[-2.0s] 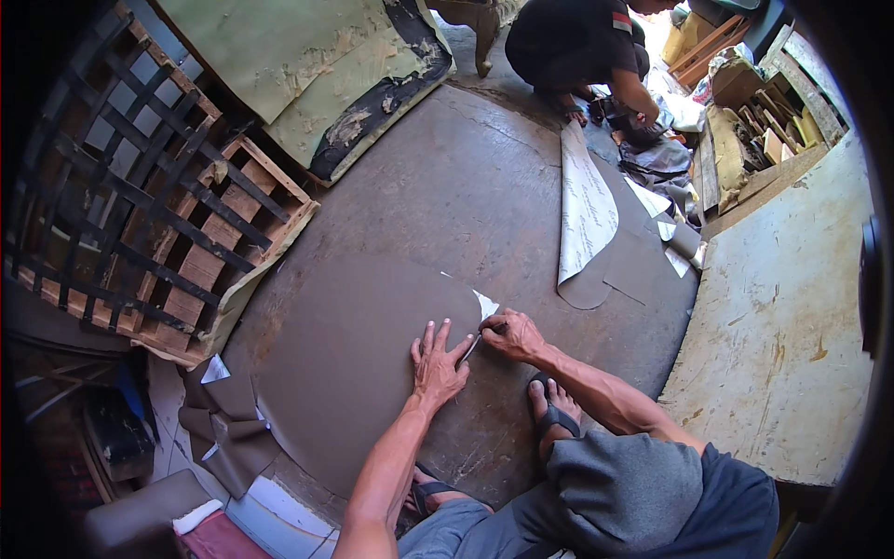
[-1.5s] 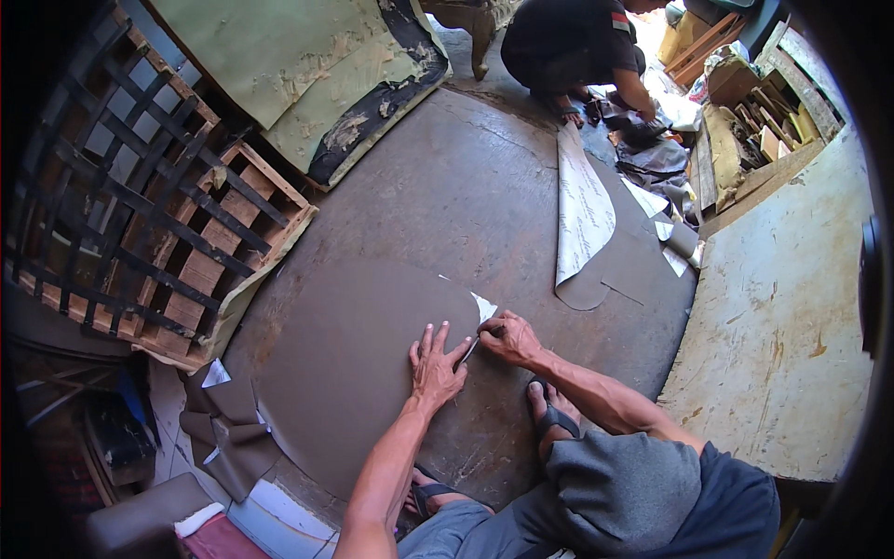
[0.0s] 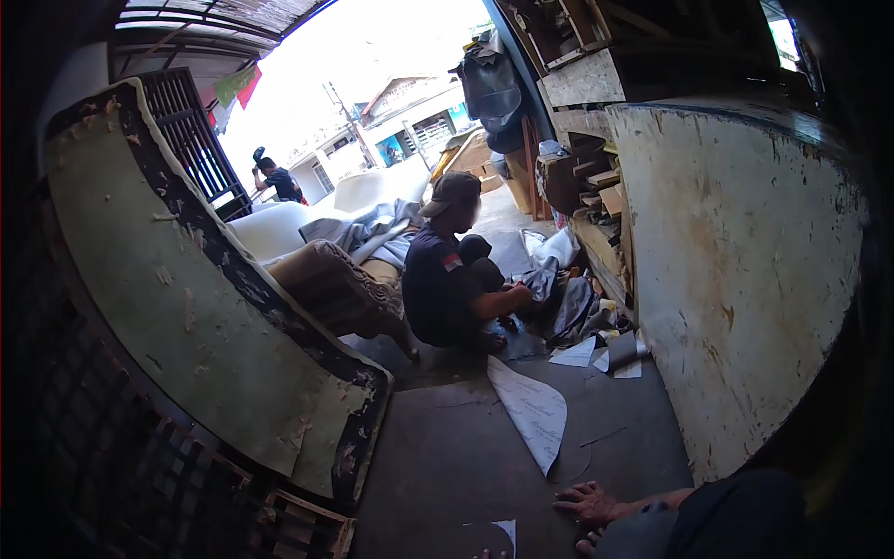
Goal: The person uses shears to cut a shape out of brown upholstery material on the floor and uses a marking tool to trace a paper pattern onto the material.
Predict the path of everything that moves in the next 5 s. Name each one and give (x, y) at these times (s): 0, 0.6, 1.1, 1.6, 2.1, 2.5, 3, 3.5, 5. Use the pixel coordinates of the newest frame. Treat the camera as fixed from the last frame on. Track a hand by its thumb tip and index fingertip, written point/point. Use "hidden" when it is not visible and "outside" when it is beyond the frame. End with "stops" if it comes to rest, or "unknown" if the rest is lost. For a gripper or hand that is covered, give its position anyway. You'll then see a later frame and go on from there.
right hand: (572, 513)/(555, 503) (579, 517)/(559, 502) (579, 512)/(559, 499) (581, 510)/(562, 499) (582, 497)/(569, 489) (585, 491)/(575, 483) (572, 496)/(573, 490) outside (548, 496)/(553, 488)

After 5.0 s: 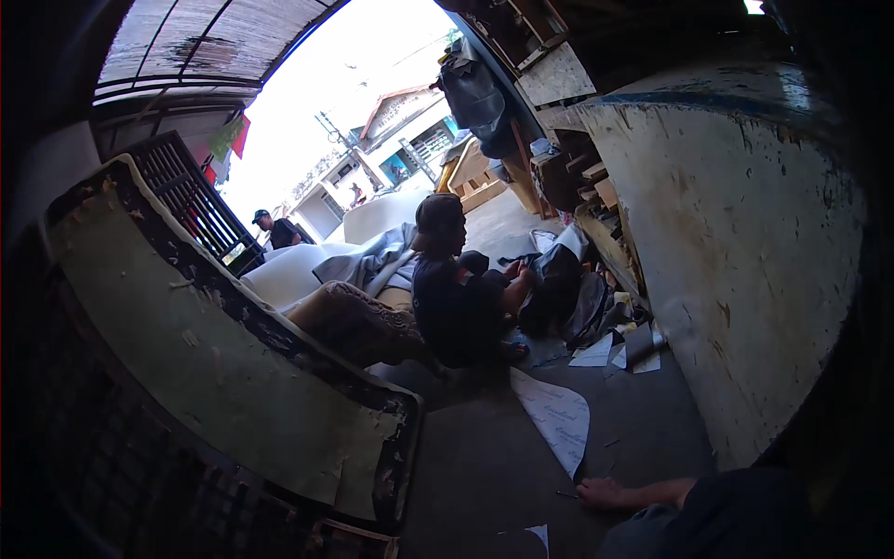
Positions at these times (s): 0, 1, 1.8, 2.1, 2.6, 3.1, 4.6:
orange-handled shears: hidden hidden hidden hidden hidden (543, 315) (533, 492)
right hand: (581, 497)/(586, 489) (590, 490)/(594, 482) (587, 493)/(593, 485) (586, 495)/(593, 487) (585, 495)/(591, 487) (599, 484)/(605, 478) (532, 496)/(532, 480)

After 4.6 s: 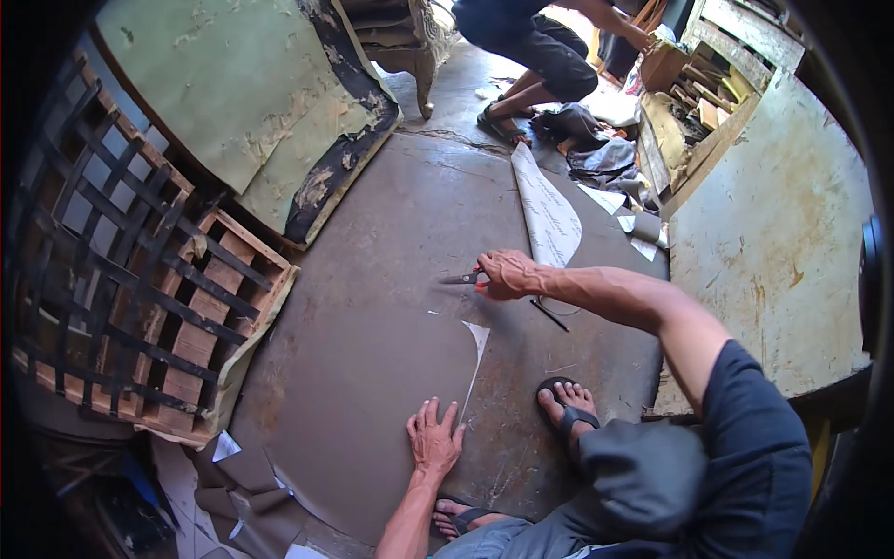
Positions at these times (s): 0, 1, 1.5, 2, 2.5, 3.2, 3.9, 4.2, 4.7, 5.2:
orange-handled shears: (472, 281) (467, 407) (469, 407) (473, 395) (488, 393) (483, 383) (488, 370) (496, 364) (494, 351) (501, 339)
left hand: (462, 426)/(453, 403) (457, 423)/(453, 404) (457, 422)/(454, 404) (456, 422)/(454, 404) (477, 407)/(463, 382) (476, 378)/(471, 359) (467, 380)/(468, 359) stops
right hand: (481, 285)/(489, 266) (464, 398)/(469, 416) (467, 398)/(471, 417) (470, 384)/(476, 406) (485, 384)/(492, 402) (477, 376)/(487, 395) (484, 362)/(493, 380) (493, 358)/(503, 376) (491, 347)/(499, 360) (500, 337)/(513, 351)

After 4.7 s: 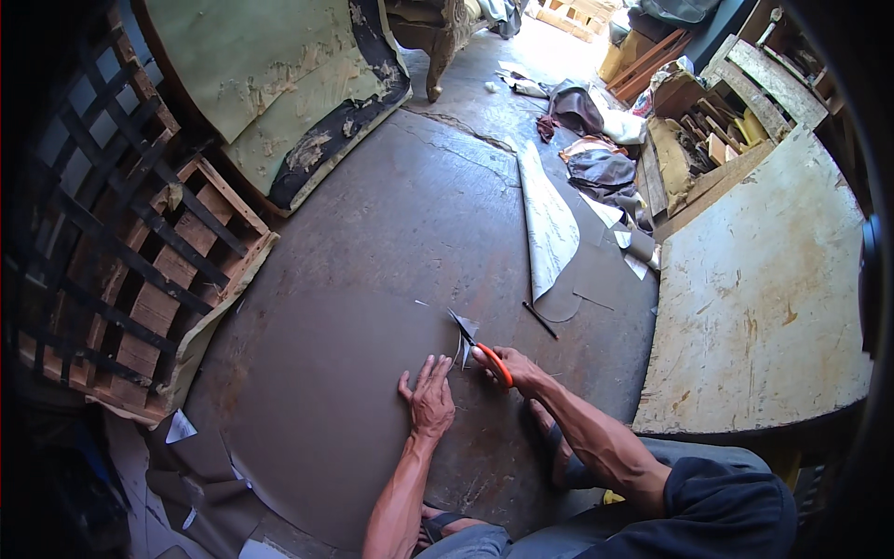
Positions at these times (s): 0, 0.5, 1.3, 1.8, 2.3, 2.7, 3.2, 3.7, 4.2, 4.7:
orange-handled shears: (482, 352) (492, 341) (483, 326) (473, 318) (469, 311) (462, 313) (461, 315) (566, 351) (592, 359) (592, 359)
two-layer brown vinyl panel with white backing: (339, 411) (341, 410) (340, 408) (336, 410) (338, 411) (337, 412) (335, 413) (335, 417) (329, 431) (362, 422)
left hand: (442, 379)/(446, 357) (440, 379)/(444, 358) (436, 378)/(442, 359) (432, 378)/(439, 358) (432, 377)/(440, 359) (431, 378)/(440, 360) (430, 375)/(438, 358) (427, 371)/(435, 352) (424, 416)/(403, 395) (334, 535)/(323, 524)
right hand: (475, 347)/(479, 362) (487, 338)/(497, 354) (478, 326)/(487, 342) (471, 317)/(488, 332) (462, 312)/(479, 325) (458, 315)/(474, 324) (453, 317)/(472, 328) (561, 347)/(565, 331) (442, 328)/(436, 332) (515, 344)/(515, 333)

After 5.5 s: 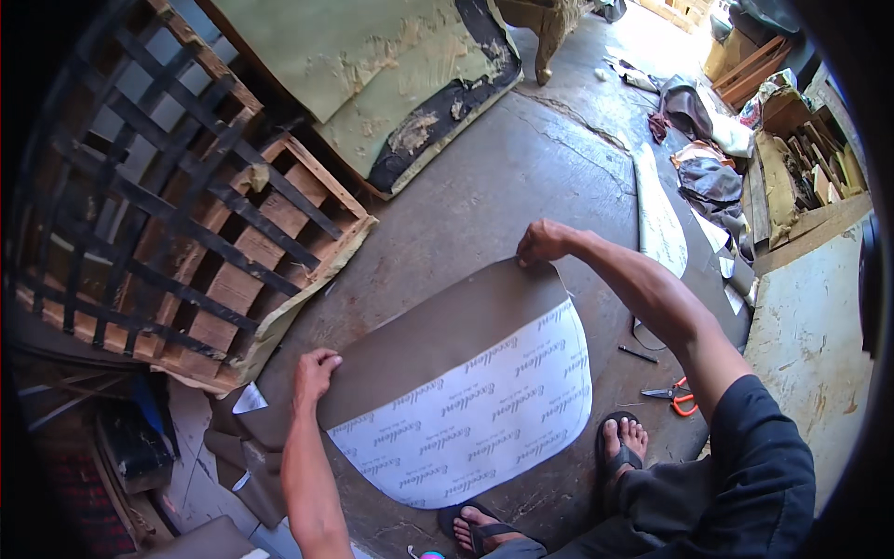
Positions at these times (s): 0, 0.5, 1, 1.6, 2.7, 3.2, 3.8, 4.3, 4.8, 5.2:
two-layer brown vinyl panel with white backing: (458, 384) (467, 353) (429, 368) stops
rounded brown vinyl sheet: (661, 231) (661, 231) (666, 242) (656, 241) (618, 264) (599, 257) stops
small rectangular brown vinyl piece: (711, 232) (711, 232) (711, 232) (711, 232) (711, 232) (711, 232) (705, 216) (532, 379) (530, 403) (417, 446)
left hand: (338, 361)/(335, 357) (318, 363)/(317, 361) (339, 405)/(335, 396) (422, 458)/(419, 445) (479, 485)/(478, 475) (465, 502)/(461, 493) (438, 494)/(435, 491) (466, 451)/(462, 440) (504, 434)/(506, 417) (409, 447)/(404, 429)
right hand: (523, 264)/(519, 256) (523, 233)/(520, 227) (651, 267)/(669, 271) (611, 274)/(624, 259) (612, 299)/(619, 288) (702, 288)/(714, 281) (700, 238)/(702, 226) (568, 407)/(553, 391) (564, 432)/(548, 421) (539, 420)/(532, 390)

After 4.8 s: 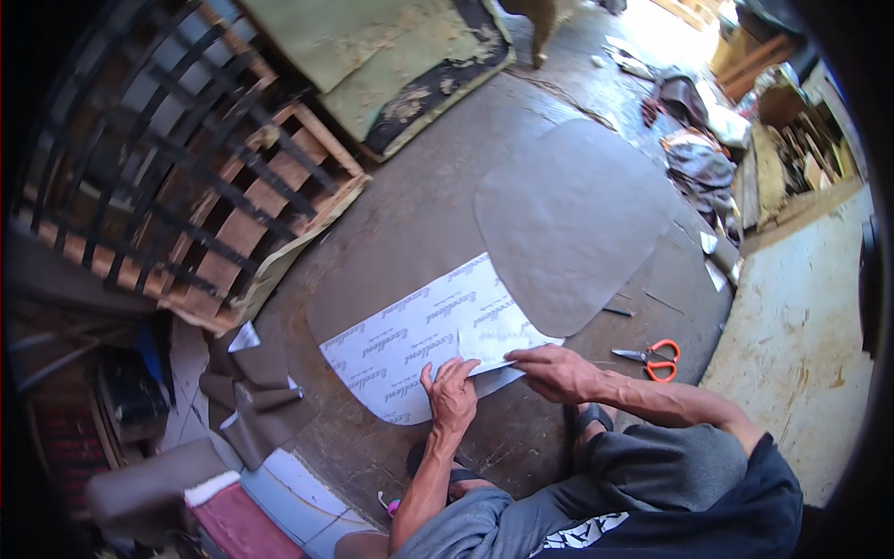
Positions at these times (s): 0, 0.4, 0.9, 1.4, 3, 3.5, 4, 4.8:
small rectangular brown vinyl piece: (496, 340) (385, 376) (355, 373) (352, 367) (349, 359) (348, 357) (346, 356) (355, 352)
left hand: (474, 376)/(477, 359) (382, 379)/(380, 363) (336, 355)/(330, 344) (331, 341)/(327, 337) (330, 351)/(327, 354) (327, 349)/(326, 354) (325, 346)/(324, 353) (360, 346)/(346, 326)
right hand: (530, 376)/(514, 362) (506, 361)/(501, 332) (529, 383)/(524, 367) (538, 387)/(533, 370) (368, 324)/(374, 312) (369, 326)/(379, 316) (369, 325)/(378, 316) (492, 352)/(488, 341)

